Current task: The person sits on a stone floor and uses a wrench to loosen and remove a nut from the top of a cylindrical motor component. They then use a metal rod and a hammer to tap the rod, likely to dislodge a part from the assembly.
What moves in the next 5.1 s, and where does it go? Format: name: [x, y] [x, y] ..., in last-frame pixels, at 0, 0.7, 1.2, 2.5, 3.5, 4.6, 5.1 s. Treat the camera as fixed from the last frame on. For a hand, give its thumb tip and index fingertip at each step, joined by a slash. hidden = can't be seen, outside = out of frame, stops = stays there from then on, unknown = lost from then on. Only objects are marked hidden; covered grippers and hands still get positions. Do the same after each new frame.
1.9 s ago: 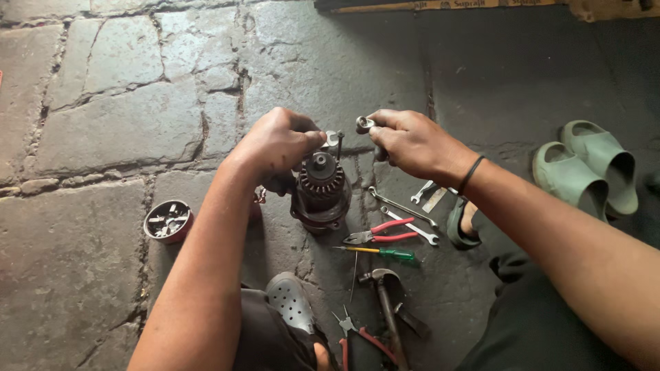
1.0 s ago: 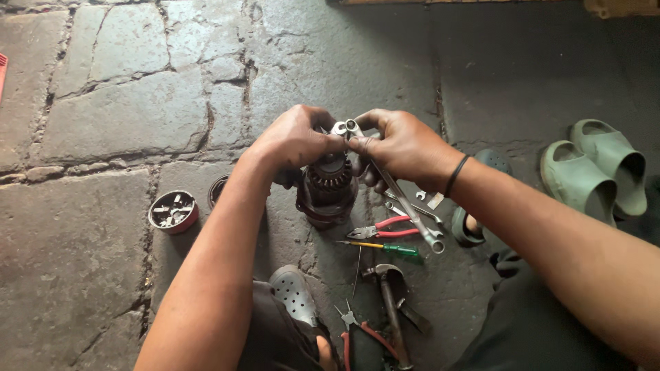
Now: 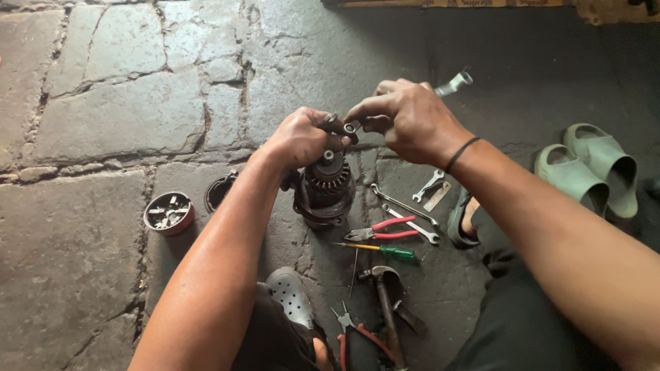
long silver double ring wrench: [410, 103] [424, 111] [426, 121] [272, 109] [271, 153] [374, 200] [405, 154]
left hand: [347, 143]/[349, 136] [349, 143]/[352, 135] [348, 142]/[352, 136] [332, 140]/[337, 133] [288, 123]/[273, 123] [345, 144]/[349, 130] [349, 146]/[353, 133]
right hand: [370, 132]/[351, 116] [382, 128]/[359, 116] [373, 138]/[365, 119] [333, 130]/[312, 102] [328, 149]/[320, 133] [374, 177]/[353, 163] [393, 157]/[391, 132]

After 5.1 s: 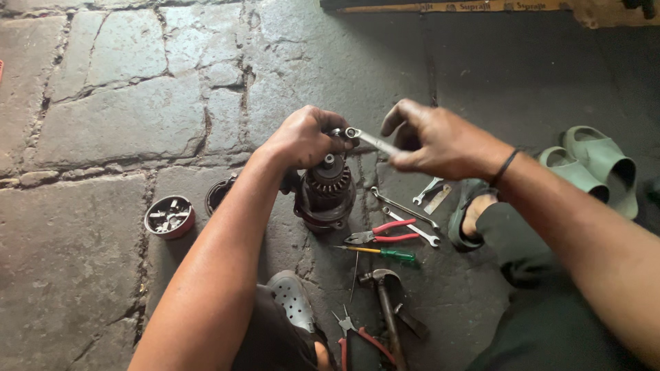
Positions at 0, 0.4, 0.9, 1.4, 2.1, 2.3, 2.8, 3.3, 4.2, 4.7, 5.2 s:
long silver double ring wrench: [404, 158] [409, 99] [379, 103] [399, 187] [407, 159] [382, 198] [405, 128] [409, 136] [398, 144] [414, 119] [398, 150]
right hand: [393, 160]/[390, 135] [382, 121]/[382, 113] [374, 107]/[365, 93] [360, 141]/[358, 153] [364, 137]/[364, 138] [352, 146]/[355, 154] [372, 118]/[372, 120] [365, 129]/[365, 135] [364, 130]/[367, 129] [361, 130]/[367, 124] [355, 133]/[359, 144]

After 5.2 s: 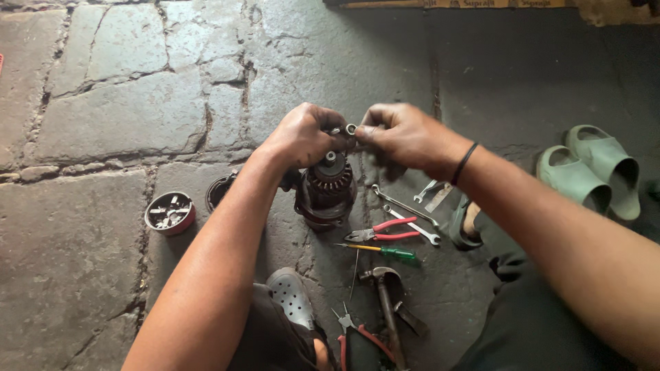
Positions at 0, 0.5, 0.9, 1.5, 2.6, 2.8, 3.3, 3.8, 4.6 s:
long silver double ring wrench: [400, 147] [379, 193] [414, 121] [412, 117] [380, 194] [401, 149] [381, 197] [404, 173] [406, 148]
right hand: [357, 130]/[361, 142] [356, 133]/[358, 146] [365, 119]/[368, 117] [368, 120]/[367, 118] [355, 130]/[358, 142] [356, 124]/[359, 136] [351, 130]/[356, 142] [357, 123]/[360, 135] [359, 131]/[350, 127]

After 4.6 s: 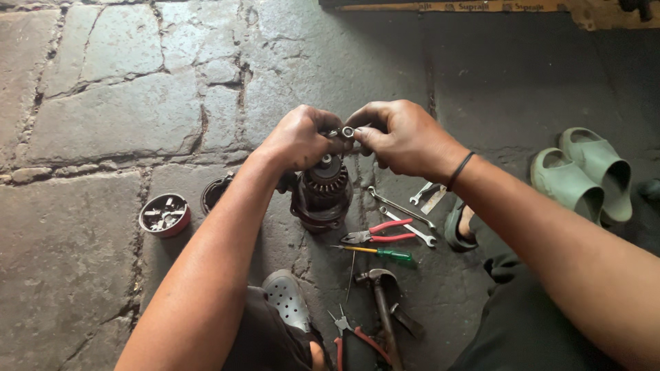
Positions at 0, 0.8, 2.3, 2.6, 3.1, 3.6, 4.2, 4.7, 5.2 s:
long silver double ring wrench: [402, 149] [410, 138] [290, 114] [297, 155] [355, 205] [374, 200] [418, 117] [370, 73] [328, 72]
small silver open-end wrench: [329, 134] [330, 134] [274, 119] [285, 138] [322, 167] [316, 130] stops
left hand: [349, 149]/[346, 138] [349, 148]/[345, 139] [298, 121]/[275, 126] [304, 144]/[282, 144] [332, 184]/[334, 170] [331, 140]/[340, 128] [328, 138]/[347, 133] [327, 144]/[347, 133] [335, 147]/[347, 134]
right hand: [355, 132]/[347, 128] [378, 144]/[383, 126] [346, 152]/[328, 107] [353, 159]/[328, 114] [341, 164]/[366, 106] [365, 189]/[372, 186] [407, 120]/[405, 108] [379, 161]/[353, 95] [364, 165]/[351, 81]

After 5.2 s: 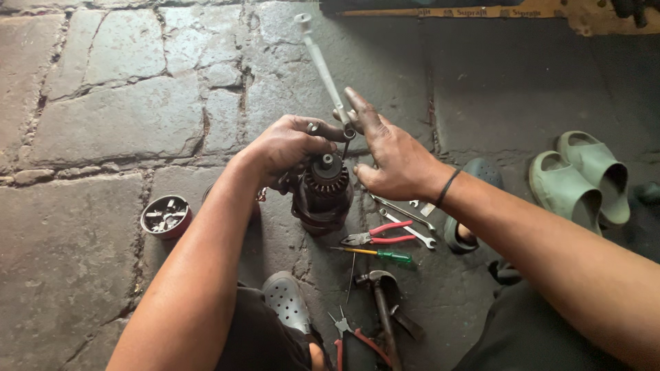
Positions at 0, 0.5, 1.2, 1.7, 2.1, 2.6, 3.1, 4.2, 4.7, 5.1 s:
long silver double ring wrench: [326, 76] [301, 90] [314, 194] [326, 201] [395, 180] [385, 86] [284, 110] [334, 204] [335, 206] [406, 166]
small silver open-end wrench: [310, 129] [309, 130] [237, 99] [309, 126] [307, 127] hidden hidden [299, 151] hidden hidden
left hand: [333, 150]/[345, 137] [329, 144]/[335, 136] [254, 82]/[257, 89] [331, 143]/[346, 132] [328, 143]/[345, 131] [322, 149]/[342, 135] [328, 152]/[342, 139] [329, 157]/[326, 157] [326, 143]/[342, 135] [333, 141]/[352, 131]
right hand: [361, 167]/[349, 85] [352, 146]/[337, 118] [347, 179]/[325, 162] [337, 202]/[328, 171] [369, 172]/[366, 167] [370, 149]/[374, 111] [357, 179]/[326, 128] [340, 170]/[364, 144] [327, 205]/[324, 212] [398, 178]/[396, 161]

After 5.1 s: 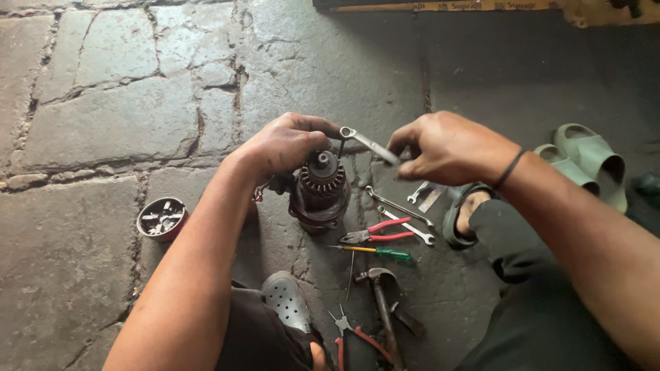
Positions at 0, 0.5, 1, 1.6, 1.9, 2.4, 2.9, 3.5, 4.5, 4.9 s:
long silver double ring wrench: [402, 165] [410, 144] [370, 77] [345, 72] [311, 76] [269, 113] [292, 150] [298, 165] [292, 185] [296, 189]
small silver open-end wrench: hidden hidden hidden hidden hidden hidden hidden [275, 207] [263, 213] hidden
left hand: [328, 141]/[348, 130] [327, 144]/[343, 134] [329, 146]/[348, 132] [325, 148]/[341, 134] [323, 149]/[339, 135] [326, 154]/[323, 148] [292, 151]/[287, 147] [311, 140]/[318, 136] [312, 126]/[314, 144] [306, 157]/[298, 159]
right hand: [395, 177]/[392, 159] [387, 144]/[385, 129] [373, 155]/[355, 97] [358, 158]/[352, 90] [358, 154]/[338, 100] [353, 162]/[323, 114] [349, 173]/[323, 123] [343, 177]/[346, 143] [346, 192]/[345, 175] [344, 193]/[344, 179]

